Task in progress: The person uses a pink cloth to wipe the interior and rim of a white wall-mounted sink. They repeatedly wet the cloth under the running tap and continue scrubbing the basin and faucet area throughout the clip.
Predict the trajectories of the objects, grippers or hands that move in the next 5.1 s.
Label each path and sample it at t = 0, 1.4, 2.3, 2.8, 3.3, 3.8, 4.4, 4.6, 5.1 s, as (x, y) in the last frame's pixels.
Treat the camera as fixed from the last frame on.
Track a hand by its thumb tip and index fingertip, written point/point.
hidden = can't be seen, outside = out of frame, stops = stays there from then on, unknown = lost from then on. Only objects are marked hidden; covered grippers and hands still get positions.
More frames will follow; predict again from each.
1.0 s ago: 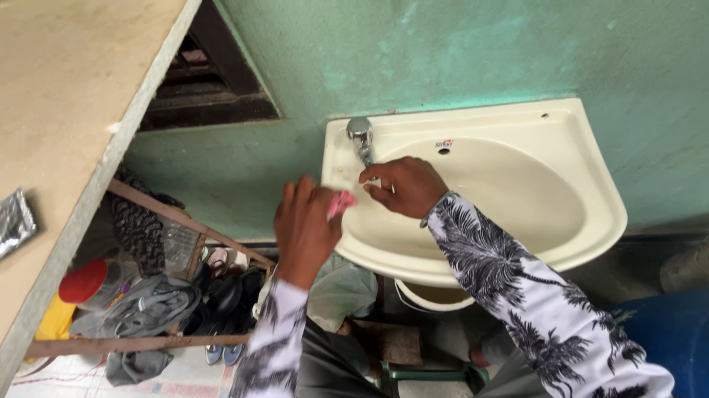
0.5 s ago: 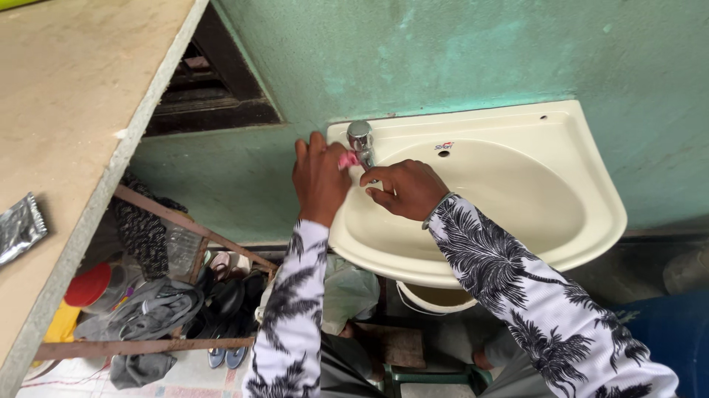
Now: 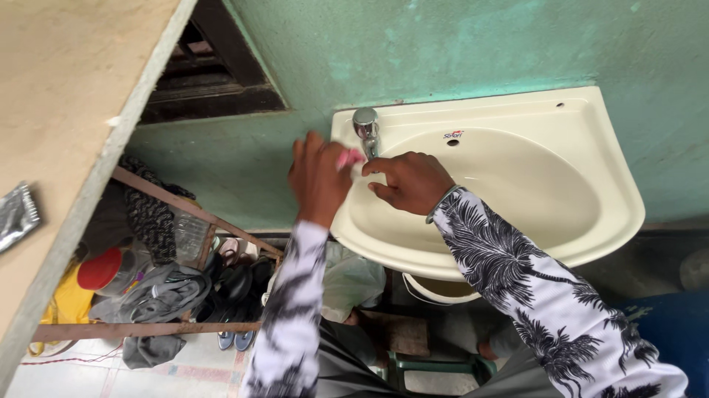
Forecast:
pink cloth: (349, 159) (357, 247) (339, 222) (347, 149) (345, 144) (340, 178) (342, 130) (338, 172) (350, 235)
left hand: (352, 163)/(349, 161) (361, 254)/(355, 239) (344, 230)/(331, 219) (349, 157)/(342, 145) (345, 156)/(335, 142) (348, 180)/(331, 173) (345, 140)/(336, 123) (343, 180)/(330, 165) (339, 240)/(342, 227)
right hand: (372, 189)/(368, 175) (373, 193)/(366, 177) (372, 200)/(364, 182) (370, 202)/(360, 185) (370, 197)/(362, 183) (369, 198)/(361, 182) (368, 197)/(361, 184) (367, 198)/(360, 186) (370, 234)/(361, 205)

